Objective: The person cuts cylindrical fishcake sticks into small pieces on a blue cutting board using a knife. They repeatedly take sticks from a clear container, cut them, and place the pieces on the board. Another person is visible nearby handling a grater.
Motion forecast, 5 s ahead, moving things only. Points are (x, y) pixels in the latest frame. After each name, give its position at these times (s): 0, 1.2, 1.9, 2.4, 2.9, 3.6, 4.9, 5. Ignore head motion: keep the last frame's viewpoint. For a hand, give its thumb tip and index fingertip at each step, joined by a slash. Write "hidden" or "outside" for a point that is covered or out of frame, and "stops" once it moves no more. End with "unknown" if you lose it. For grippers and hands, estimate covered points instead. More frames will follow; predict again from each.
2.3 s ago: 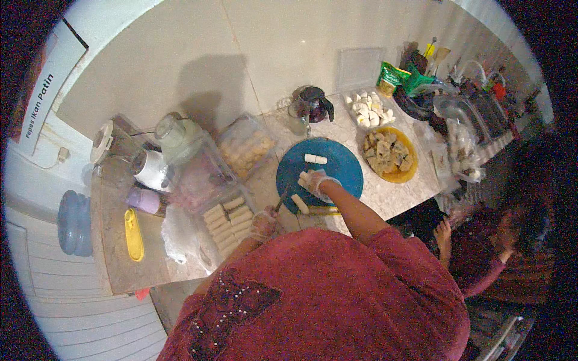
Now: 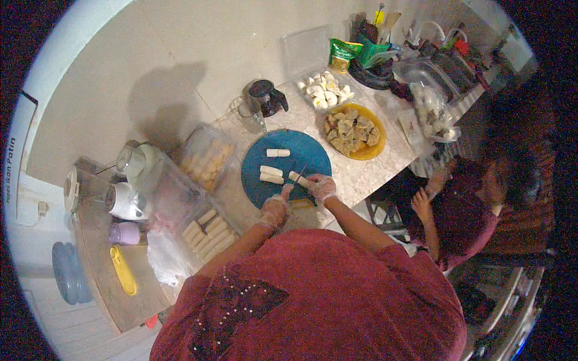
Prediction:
kitchen knife: (297, 179) (298, 179) (301, 179) (301, 180) (301, 180) (284, 171) hidden hidden
white fishcake stick: (300, 180) (300, 180) (300, 180) (300, 180) (300, 180) (297, 176) (285, 148) (285, 149)
left hand: (283, 204)/(287, 186) (287, 205)/(292, 188) (289, 201)/(294, 187) (291, 203)/(294, 187) (291, 206)/(293, 190) (280, 193)/(277, 179) (273, 211)/(274, 196) (274, 215)/(277, 198)
right hand: (302, 182)/(308, 181) (304, 172)/(306, 171) (311, 178)/(309, 172) (306, 171)/(310, 171) (303, 172)/(311, 171) (302, 183)/(304, 171) (286, 149)/(276, 140) (288, 150)/(277, 141)

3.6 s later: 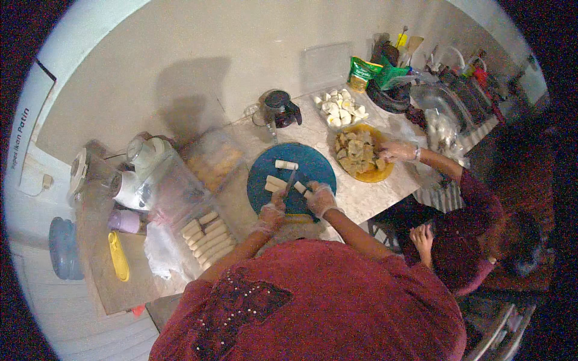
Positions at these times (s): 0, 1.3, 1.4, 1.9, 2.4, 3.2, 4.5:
kitchen knife: (290, 183) hidden hidden hidden hidden (274, 179) (299, 194)
white fishcake stick: (303, 190) (294, 160) (294, 161) (295, 159) stops
white fishcake stick: (276, 181) (276, 181) (276, 181) (276, 181) (274, 186) (278, 195) (302, 196)
left hand: (283, 205)/(282, 190) (274, 221)/(278, 206) (275, 225)/(279, 209) (260, 214)/(255, 208) (263, 203)/(258, 203) (279, 196)/(273, 196) (279, 215)/(286, 202)
right hand: (306, 198)/(310, 186) (295, 161)/(286, 151) (297, 163)/(287, 153) (289, 169)/(283, 156) (274, 196)/(276, 189) (270, 210)/(272, 207) (309, 197)/(313, 194)

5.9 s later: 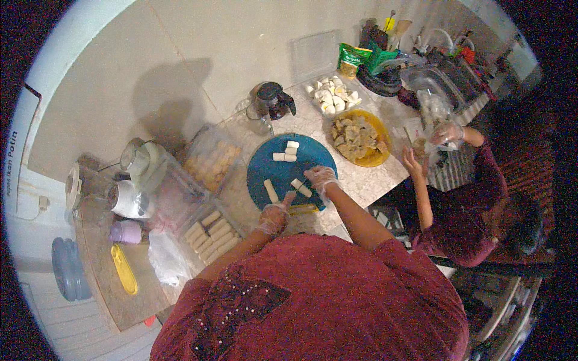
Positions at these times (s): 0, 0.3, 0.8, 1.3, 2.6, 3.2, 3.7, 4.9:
kitchen knife: (301, 186) (300, 187) (301, 187) (301, 187) (300, 193) (301, 189) (284, 178) hidden
white fishcake stick: (302, 188) (302, 188) (302, 188) (302, 188) (302, 188) (302, 188) (299, 185) (304, 153)
left hand: (283, 210)/(290, 194) (283, 211)/(291, 195) (283, 212)/(291, 195) (286, 214)/(294, 194) (290, 208)/(287, 209) (292, 204)/(288, 204) (281, 201)/(274, 191) (260, 204)/(255, 203)
right hand: (302, 176)/(309, 174) (305, 174)/(312, 174) (304, 175)/(310, 175) (304, 179)/(311, 177) (308, 188)/(313, 185) (307, 182)/(317, 179) (303, 191)/(304, 177) (299, 157)/(299, 143)

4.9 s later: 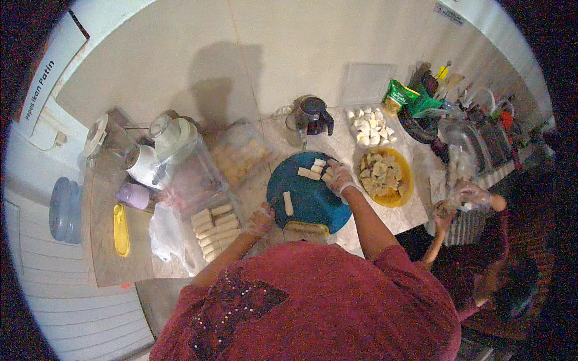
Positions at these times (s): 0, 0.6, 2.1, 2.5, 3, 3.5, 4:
kitchen knife: hidden (278, 198) (302, 202) stops
white fishcake stick: (288, 203) (297, 198) (303, 206) (303, 204) stops
left hand: (272, 209)/(267, 207) (273, 214)/(269, 211) (286, 221)/(284, 216) (284, 219)/(280, 216) (285, 218)/(283, 214) stops
right hand: (323, 177)/(326, 164) (292, 202)/(301, 192) (305, 214)/(309, 208) (307, 212)/(310, 208) (312, 206)/(314, 205) (316, 199)/(314, 192) (316, 198)/(315, 196)

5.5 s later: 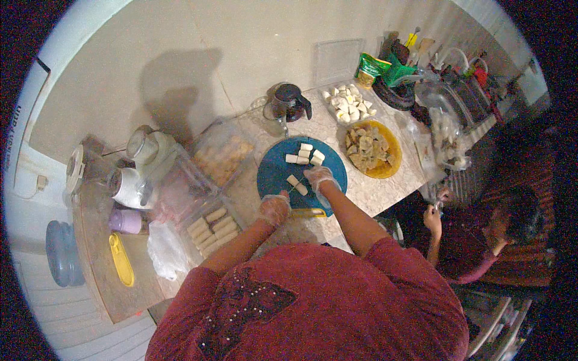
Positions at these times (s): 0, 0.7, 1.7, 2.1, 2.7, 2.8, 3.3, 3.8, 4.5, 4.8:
kitchen knife: (296, 185) (296, 187) (276, 179) (275, 179) (273, 184) (272, 184) (271, 182) (275, 178) (209, 207) (215, 206)
white fishcake stick: (297, 185) (297, 185) (290, 176) (309, 180) (324, 165) stops
left hand: (284, 203)/(281, 200) (285, 205)/(282, 203) (281, 200)/(277, 198) (279, 204)/(275, 201) (276, 206)/(273, 205) (276, 205)/(273, 204) (274, 205)/(271, 204) (277, 198)/(273, 196) (215, 217)/(211, 217) (220, 223)/(215, 222)
right hand: (305, 172)/(309, 176) (301, 175)/(309, 177) (292, 184)/(291, 174) (307, 185)/(304, 179) (322, 165)/(320, 148) (331, 172)/(322, 147) (323, 165)/(330, 151) (322, 166)/(328, 154) (235, 225)/(231, 218) (227, 207)/(227, 201)

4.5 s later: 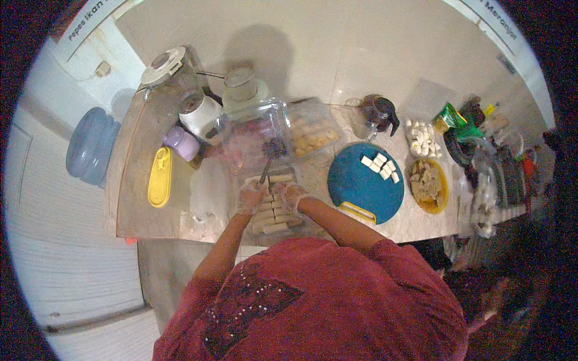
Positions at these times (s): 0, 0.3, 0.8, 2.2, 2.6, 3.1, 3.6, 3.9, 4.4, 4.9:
kitchen knife: (265, 172) (268, 174) (265, 178) (342, 185) (355, 188) (353, 190) (353, 191) (352, 191) stops
white fishcake stick: (281, 179) (281, 177) hidden (361, 189) stops
left hand: (267, 184)/(260, 182) (266, 191)/(260, 189) (266, 189)/(263, 186) (331, 198)/(329, 193) (336, 199)/(335, 194) (336, 200)/(337, 195) (339, 202)/(338, 196) (336, 202)/(337, 197) (338, 205)/(336, 201) (337, 208)/(335, 204)
right hand: (282, 199)/(279, 191) (281, 179)/(282, 174) (279, 179)/(279, 174) (357, 185)/(361, 196) (362, 194)/(365, 193) (363, 181)/(366, 184) (363, 181)/(365, 184) stops

